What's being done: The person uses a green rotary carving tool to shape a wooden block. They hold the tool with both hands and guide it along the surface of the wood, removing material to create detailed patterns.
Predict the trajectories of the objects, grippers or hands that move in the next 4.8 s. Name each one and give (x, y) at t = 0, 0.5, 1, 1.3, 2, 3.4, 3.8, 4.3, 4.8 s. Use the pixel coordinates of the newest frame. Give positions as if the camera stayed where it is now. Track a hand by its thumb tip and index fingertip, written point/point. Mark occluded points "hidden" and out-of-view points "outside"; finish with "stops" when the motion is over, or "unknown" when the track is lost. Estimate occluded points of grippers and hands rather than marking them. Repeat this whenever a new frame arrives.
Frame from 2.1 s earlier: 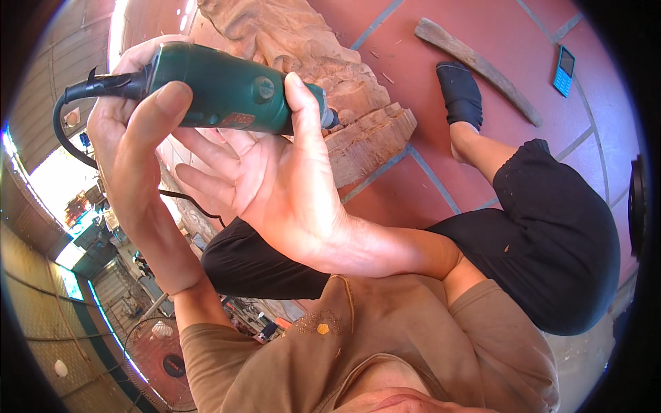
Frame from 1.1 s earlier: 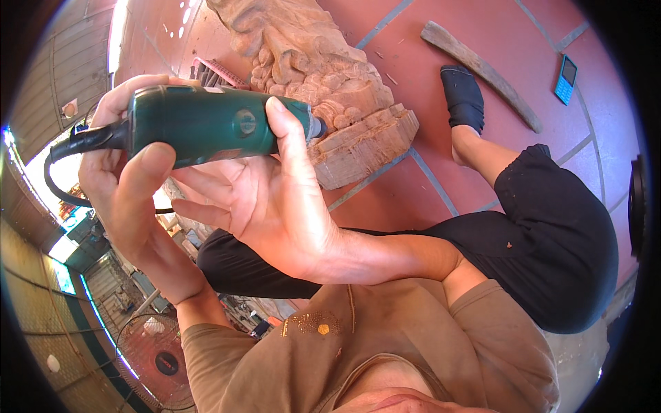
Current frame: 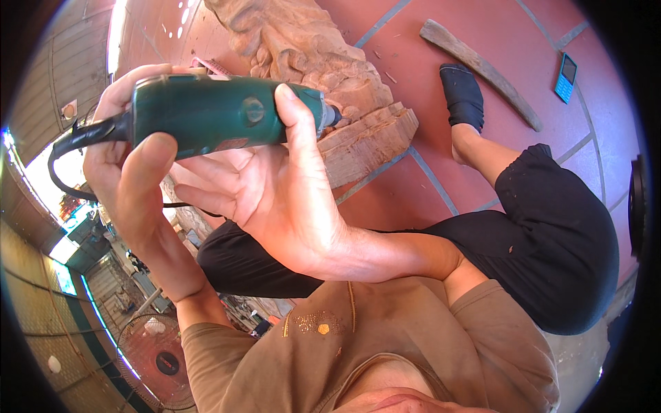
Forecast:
green rotary carving tool: (223, 114) (239, 102) (236, 104) (240, 102) (247, 97) (229, 129) (214, 150) (216, 136) (226, 131)
left hand: (167, 132)/(165, 65) (174, 123)/(177, 60) (172, 126)/(173, 60) (180, 118)/(180, 55) (187, 110)/(183, 50) (170, 167)/(168, 89) (166, 188)/(153, 111) (166, 181)/(155, 97) (181, 170)/(162, 89)
right hand: (309, 72)/(207, 93) (312, 72)/(218, 88) (314, 73)/(212, 88) (314, 75)/(220, 87) (329, 67)/(232, 79) (297, 91)/(206, 114) (276, 107)/(196, 130) (281, 88)/(199, 114) (295, 89)/(208, 109)

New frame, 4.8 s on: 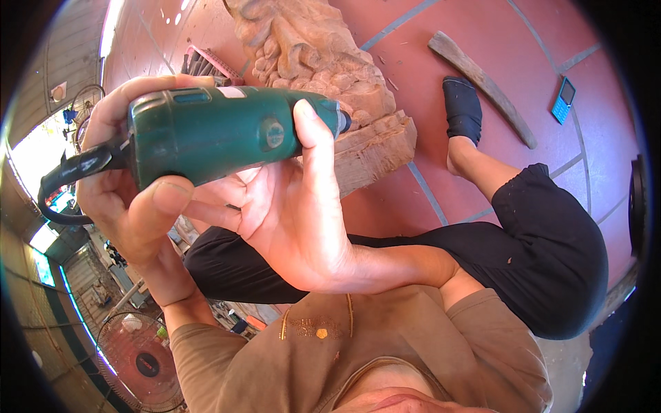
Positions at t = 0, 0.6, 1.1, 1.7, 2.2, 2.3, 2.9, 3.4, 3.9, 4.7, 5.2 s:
green rotary carving tool: (236, 130) (223, 132) (237, 127) (245, 108) (265, 86) (274, 82) (258, 100) (246, 116) (237, 114) (195, 205) (197, 226)
left hand: (186, 177)/(160, 74) (179, 173)/(155, 74) (174, 172)/(164, 74) (195, 141)/(175, 60) (214, 91)/(198, 31) (224, 82)/(202, 24) (195, 122)/(180, 50) (178, 145)/(175, 70) (168, 145)/(169, 81) (149, 267)/(133, 204) (158, 279)/(154, 234)
right hand: (318, 89)/(210, 103) (314, 84)/(207, 98) (315, 89)/(209, 103) (327, 72)/(226, 88) (350, 64)/(247, 64) (358, 62)/(254, 58) (331, 72)/(239, 80) (317, 88)/(222, 94) (290, 86)/(219, 100) (211, 185)/(173, 206) (192, 242)/(179, 235)

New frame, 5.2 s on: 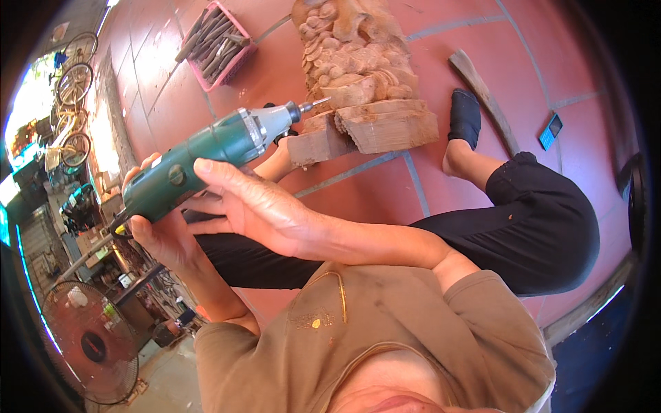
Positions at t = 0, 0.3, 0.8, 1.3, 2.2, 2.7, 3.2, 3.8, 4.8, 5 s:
green rotary carving tool: (202, 157) (196, 172) (193, 188) (162, 164) (195, 93) (206, 85) (211, 81) (210, 85) (204, 95) (203, 95)
left hand: (130, 219)/(135, 167) (137, 229)/(139, 176) (162, 250)/(152, 180) (132, 208)/(133, 144) (163, 123)/(165, 79) (178, 112)/(174, 73) (183, 109)/(179, 67) (184, 115)/(176, 70) (177, 123)/(173, 80) (175, 121)/(174, 78)
right hand: (207, 159)/(176, 162) (205, 165)/(175, 169) (201, 176)/(180, 177) (173, 136)/(151, 157) (229, 61)/(185, 86) (244, 50)/(193, 77) (250, 46)/(196, 74) (249, 51)/(196, 78) (241, 61)/(192, 86) (239, 62)/(192, 87)

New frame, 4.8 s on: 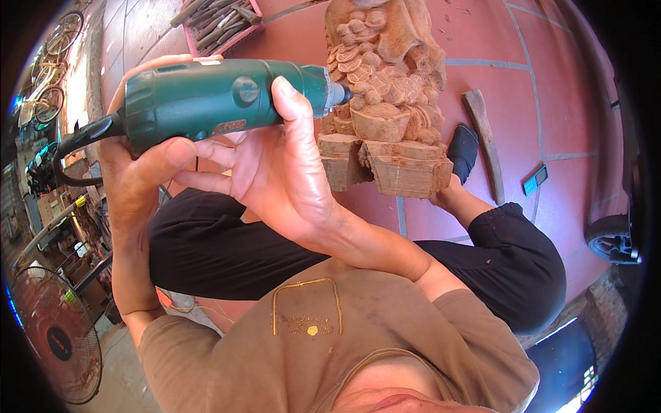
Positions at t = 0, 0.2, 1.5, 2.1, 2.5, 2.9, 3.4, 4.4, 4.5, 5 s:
green rotary carving tool: (225, 98) (224, 99) (216, 96) (217, 93) (215, 93) (216, 88) (219, 91) (216, 98) stops
left hand: (187, 140)/(179, 61) (185, 139)/(181, 58) (181, 131)/(177, 70) (178, 127)/(177, 67) (181, 129)/(176, 66) (184, 123)/(177, 64) (191, 125)/(181, 64) (185, 135)/(176, 66) (185, 134)/(176, 65) (182, 140)/(174, 64)
right hand: (291, 67)/(206, 79) (289, 67)/(206, 79) (278, 64)/(199, 86) (280, 62)/(202, 83) (274, 61)/(201, 80) (274, 55)/(203, 73) (280, 58)/(203, 79) stops

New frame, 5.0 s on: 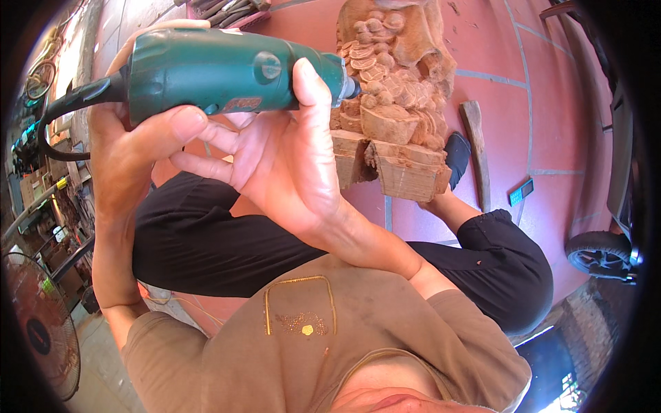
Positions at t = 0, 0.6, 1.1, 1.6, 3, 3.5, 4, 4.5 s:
green rotary carving tool: (236, 72) (240, 69) (235, 70) (243, 68) (252, 66) (253, 70) stops
left hand: (195, 115)/(192, 31) (197, 109)/(193, 32) (193, 106)/(190, 30) (194, 92)/(191, 29) (198, 86)/(198, 25) (201, 96)/(201, 22) (208, 93)/(207, 21) (204, 109)/(200, 28)
right hand: (316, 47)/(215, 58) (319, 46)/(218, 57) (318, 45)/(217, 56) (324, 52)/(218, 55) (328, 51)/(222, 52) (332, 56)/(223, 56) (336, 58)/(227, 54) (334, 63)/(224, 59)

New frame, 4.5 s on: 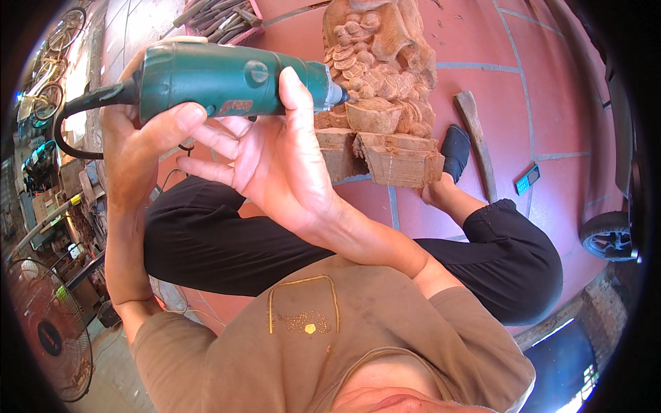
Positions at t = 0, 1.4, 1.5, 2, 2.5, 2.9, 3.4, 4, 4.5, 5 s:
green rotary carving tool: (233, 81) (229, 82) (229, 83) (239, 78) (265, 65) (289, 54) (302, 52) (250, 68) (233, 77) (238, 72)
left hand: (194, 110)/(190, 48) (185, 108)/(181, 38) (185, 110)/(181, 40) (182, 103)/(185, 43) (212, 83)/(211, 22) (250, 69)/(231, 18) (272, 63)/(259, 3) (199, 87)/(204, 29) (182, 104)/(182, 43) (197, 95)/(193, 35)
right hand: (300, 62)/(213, 72) (296, 63)/(203, 70) (294, 66)/(203, 73) (310, 62)/(218, 64) (349, 52)/(244, 52) (369, 46)/(262, 40) (372, 50)/(270, 41) (326, 53)/(229, 58) (296, 61)/(207, 67) (300, 57)/(207, 63)

